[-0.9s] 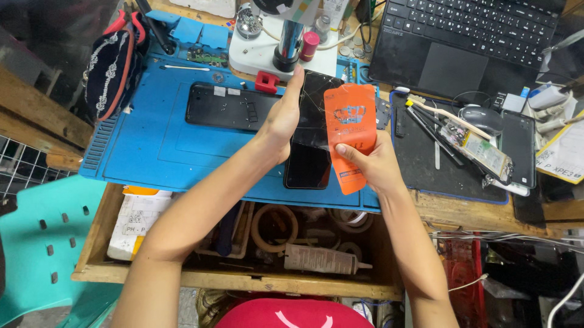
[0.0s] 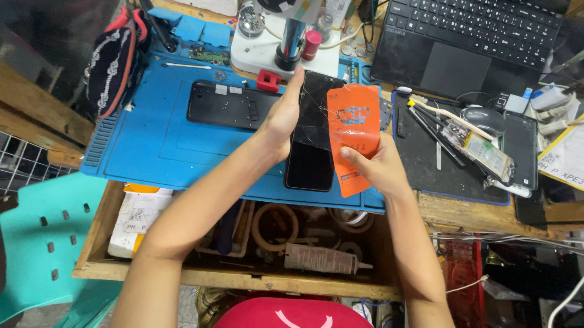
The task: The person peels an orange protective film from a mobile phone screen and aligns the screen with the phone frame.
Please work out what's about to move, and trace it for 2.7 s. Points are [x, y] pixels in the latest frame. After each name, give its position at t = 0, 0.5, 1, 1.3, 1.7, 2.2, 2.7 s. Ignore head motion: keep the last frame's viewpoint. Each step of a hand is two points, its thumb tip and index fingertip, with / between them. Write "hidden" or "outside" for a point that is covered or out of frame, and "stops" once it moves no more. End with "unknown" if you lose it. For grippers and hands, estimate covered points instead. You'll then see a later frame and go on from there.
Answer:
left hand: [299, 67]/[321, 81] [300, 66]/[311, 83] [303, 68]/[316, 85] [304, 70]/[315, 86] [307, 71]/[315, 89] [309, 73]/[323, 86] [311, 75]/[321, 88]
right hand: [340, 152]/[341, 141] [345, 160]/[345, 151] [343, 161]/[344, 154] [343, 162]/[344, 155] stops

